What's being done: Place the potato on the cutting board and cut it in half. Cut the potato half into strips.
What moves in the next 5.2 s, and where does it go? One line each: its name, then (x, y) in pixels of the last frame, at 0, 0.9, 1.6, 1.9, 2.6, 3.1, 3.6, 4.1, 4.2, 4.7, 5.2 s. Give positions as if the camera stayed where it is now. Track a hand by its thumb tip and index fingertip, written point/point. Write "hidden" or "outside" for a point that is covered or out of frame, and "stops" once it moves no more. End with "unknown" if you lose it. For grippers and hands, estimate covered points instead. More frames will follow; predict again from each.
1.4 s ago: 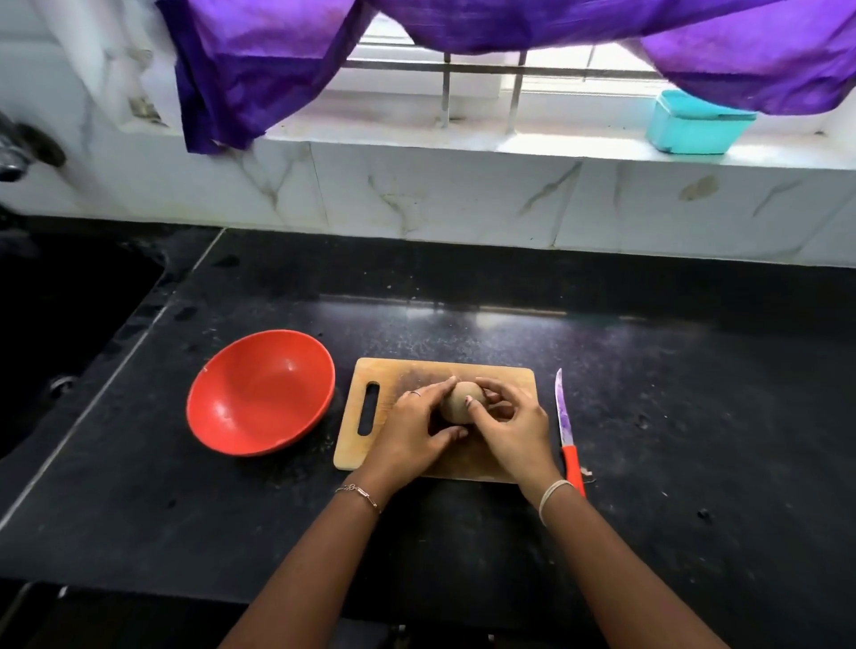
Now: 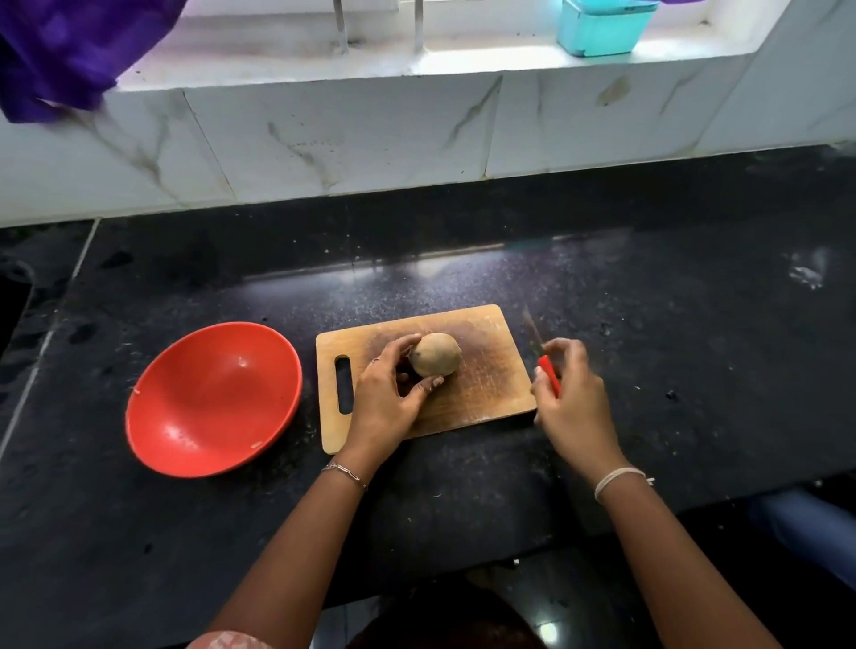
red-handled knife: (543, 359) (444, 357) (450, 370) (442, 364) (447, 375) (461, 395) (478, 397) (480, 394) (481, 394) (494, 389) (509, 381)
brown potato: (436, 355) (441, 354) (436, 375) (431, 391) (441, 411) (481, 425) (481, 425) (481, 425) (481, 425) (481, 425) (481, 407)
potato half: hidden hidden hidden hidden hidden (423, 362) (368, 340) (347, 340) (346, 342) (342, 347) (338, 353)
left hand: (440, 382)/(423, 335) (435, 376)/(419, 334) (439, 375)/(420, 335) (433, 369)/(422, 334) (434, 368)/(418, 334) (435, 375)/(416, 341) (383, 349)/(355, 318) (345, 347)/(323, 317) (348, 351)/(321, 314) (388, 355)/(365, 306) (486, 356)/(440, 317)
right hand: (537, 370)/(540, 351) (471, 425)/(453, 354) (465, 419)/(453, 373) (460, 410)/(446, 377) (461, 429)/(447, 381) (490, 435)/(476, 395) (485, 430)/(483, 408) (484, 425)/(487, 398) (484, 425)/(486, 396) (498, 422)/(495, 392) (515, 416)/(514, 383)

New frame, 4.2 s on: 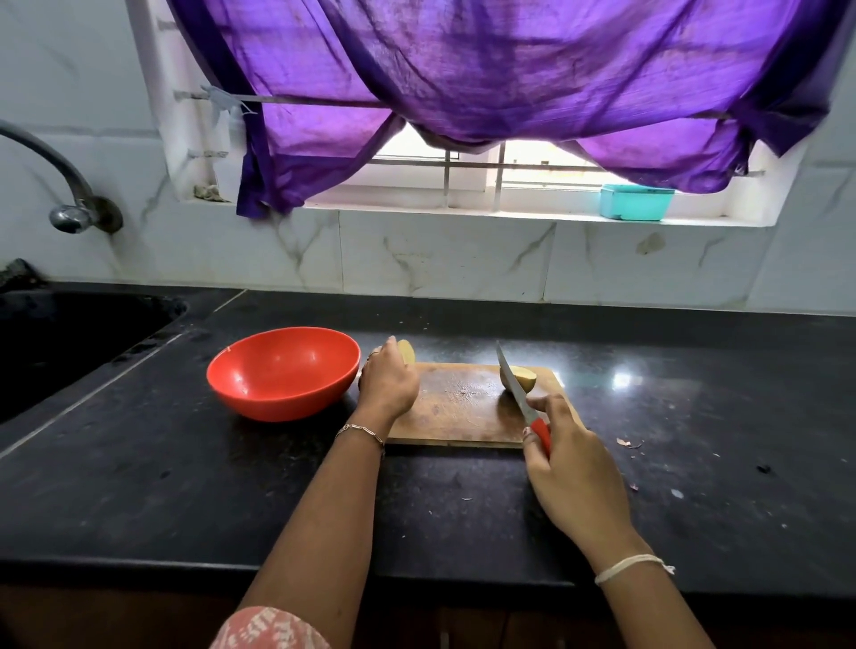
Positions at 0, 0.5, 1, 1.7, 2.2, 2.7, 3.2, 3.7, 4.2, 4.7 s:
red-handled knife: (526, 407) (540, 403) (558, 405) (534, 404) (508, 393) (505, 390) (499, 388) (493, 388) (496, 395) (498, 401)
brown potato: (519, 380) (519, 380) (523, 382) (497, 388) stops
left hand: (403, 363)/(389, 334) (439, 367)/(428, 322) (534, 386)/(492, 357) (507, 398)/(493, 358) (505, 407)/(486, 373) (500, 405)/(486, 372) (490, 397)/(482, 367) stops
right hand: (527, 428)/(530, 395) (542, 427)/(540, 391) (562, 429)/(561, 395) (541, 430)/(527, 387) (527, 437)/(515, 379) (532, 447)/(519, 382) (527, 434)/(510, 372) (520, 428)/(506, 370) (524, 435)/(509, 375) (522, 436)/(504, 382)

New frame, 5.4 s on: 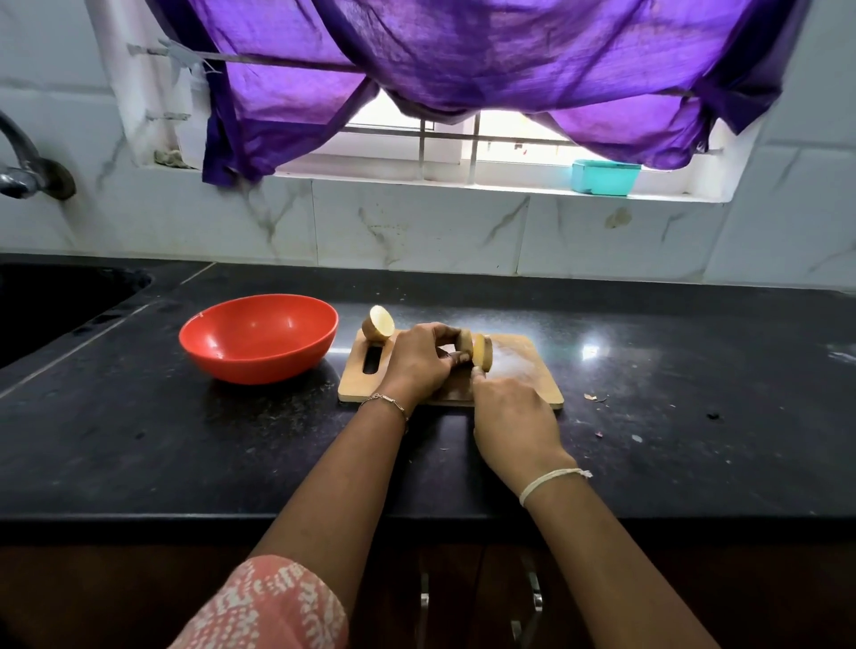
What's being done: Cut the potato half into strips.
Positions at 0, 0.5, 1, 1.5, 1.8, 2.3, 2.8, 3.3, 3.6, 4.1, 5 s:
red-handled knife: (473, 364) (482, 365) (496, 353) (491, 354) (492, 369) (489, 370) (479, 375) (479, 361) (476, 357) (467, 361) (461, 354)
brown potato: (467, 345) (462, 341) (454, 354) (461, 364) (462, 365) (462, 365) (464, 365) (461, 363) (462, 363) (460, 363) (455, 356)
left hand: (465, 355)/(460, 331) (469, 351)/(457, 328) (473, 354)/(449, 338) (469, 375)/(453, 355) (466, 368)/(454, 353) (466, 366)/(450, 355) (466, 365)/(454, 350) (467, 361)/(456, 349) (467, 362)/(456, 349) (466, 361)/(455, 350) (455, 360)/(451, 349)
right hand: (498, 387)/(477, 350) (506, 388)/(485, 358) (511, 378)/(497, 342) (506, 378)/(495, 342) (511, 393)/(492, 359) (507, 395)/(489, 355) (498, 394)/(480, 364) (501, 393)/(485, 348) (502, 399)/(483, 344) (495, 384)/(477, 346) (482, 385)/(464, 335)

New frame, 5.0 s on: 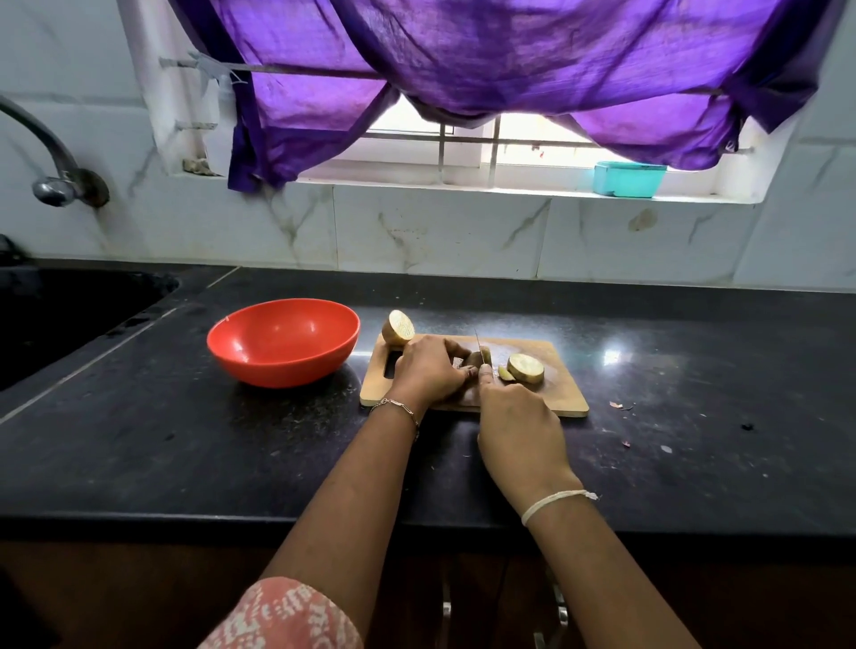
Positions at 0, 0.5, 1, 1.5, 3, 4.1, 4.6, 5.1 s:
red-handled knife: (483, 360) (480, 360) (500, 373) (477, 360) (502, 374) (553, 345) (491, 336) (537, 328)
potato wedge: hidden hidden (528, 378) (528, 378) (528, 378) (534, 376) (480, 366) (475, 381)
left hand: (476, 365)/(471, 355) (477, 365)/(473, 354) (477, 366)/(468, 354) (473, 366)/(467, 357) (473, 363)/(466, 353) (485, 362)/(493, 349) (452, 359)/(459, 349) (479, 354)/(476, 337)
right hand: (505, 392)/(486, 341) (507, 384)/(487, 363) (532, 408)/(507, 360) (511, 398)/(489, 341) (536, 397)/(509, 377) (519, 374)/(559, 328) (474, 356)/(504, 309) (529, 339)/(542, 310)

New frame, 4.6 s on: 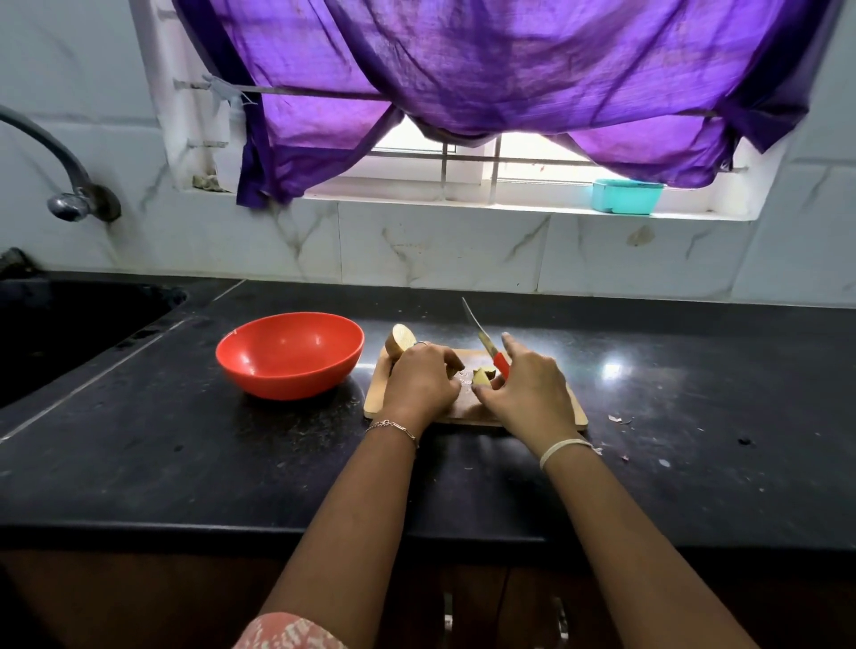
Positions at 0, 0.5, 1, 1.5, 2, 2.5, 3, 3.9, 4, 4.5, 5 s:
red-handled knife: (492, 351) (537, 343) (549, 357) (530, 340) (534, 388) (519, 403) (514, 397) (520, 407) (537, 401) (565, 385) (576, 385)
round potato slice: (524, 381) (522, 381) (527, 382) (511, 364) stops
potato wedge: (481, 380) (477, 394) (482, 381) (490, 383) (494, 390) (498, 394) (500, 396) (501, 388) (503, 387) (488, 377) (486, 382)
left hand: (454, 372)/(461, 362) (480, 368)/(478, 351) (489, 372)/(478, 366) (496, 373)/(479, 370) (490, 374)/(490, 368) (509, 386)/(497, 377) (503, 384)/(494, 381) (504, 382)/(499, 364) (507, 384)/(505, 365) (485, 376)/(481, 350) (488, 393)/(470, 357)
right hand: (476, 369)/(504, 324) (529, 353)/(542, 325) (520, 388)/(544, 363) (521, 365)/(525, 330) (545, 409)/(532, 372) (533, 432)/(522, 384) (546, 432)/(519, 384) (558, 436)/(528, 407) (572, 433)/(540, 393) (567, 403)/(574, 356) (556, 404)/(585, 364)

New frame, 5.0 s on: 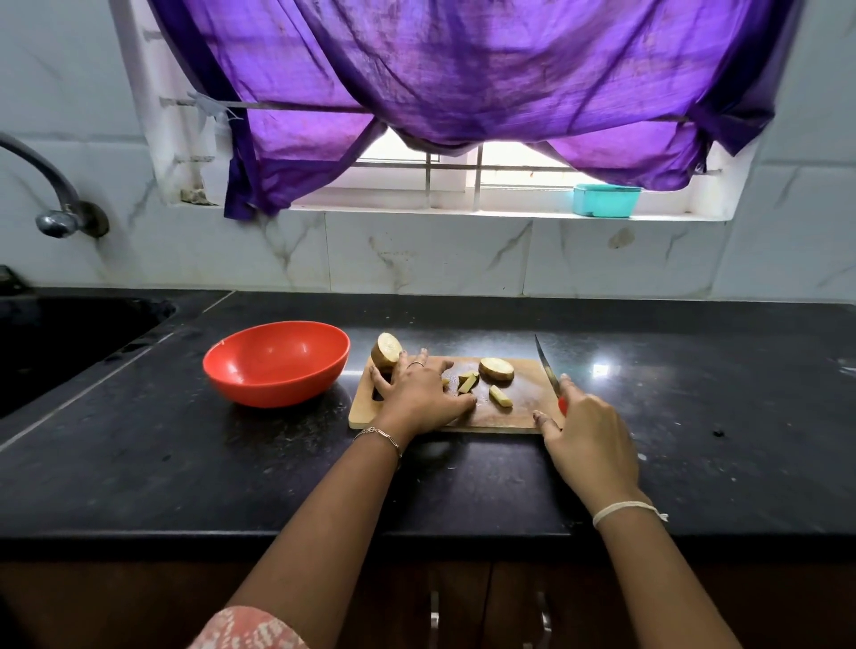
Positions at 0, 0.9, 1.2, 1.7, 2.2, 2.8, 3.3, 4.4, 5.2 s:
red-handled knife: (555, 384) (555, 385) (556, 388) (546, 388) (516, 400) (512, 398) (503, 400) (499, 406) (491, 402)
round potato slice: (496, 371) (496, 372) (452, 368) (443, 365) (434, 362) (434, 362) (434, 362) (434, 362) hidden
potato wedge: (467, 384) hidden hidden (399, 389) stops
left hand: (472, 395)/(454, 360) (501, 368)/(508, 376) (459, 372)/(469, 370) (500, 389)/(509, 381) (503, 384)/(489, 383) (497, 387)/(489, 383) (500, 388)/(490, 388) (490, 387)/(483, 389) (484, 389)/(481, 385)
right hand: (536, 403)/(563, 363) (539, 403)/(565, 360) (539, 406)/(564, 363) (549, 406)/(548, 364) (537, 431)/(515, 384) (538, 441)/(514, 384) (537, 435)/(507, 387) (524, 433)/(496, 385) (521, 437)/(495, 386)

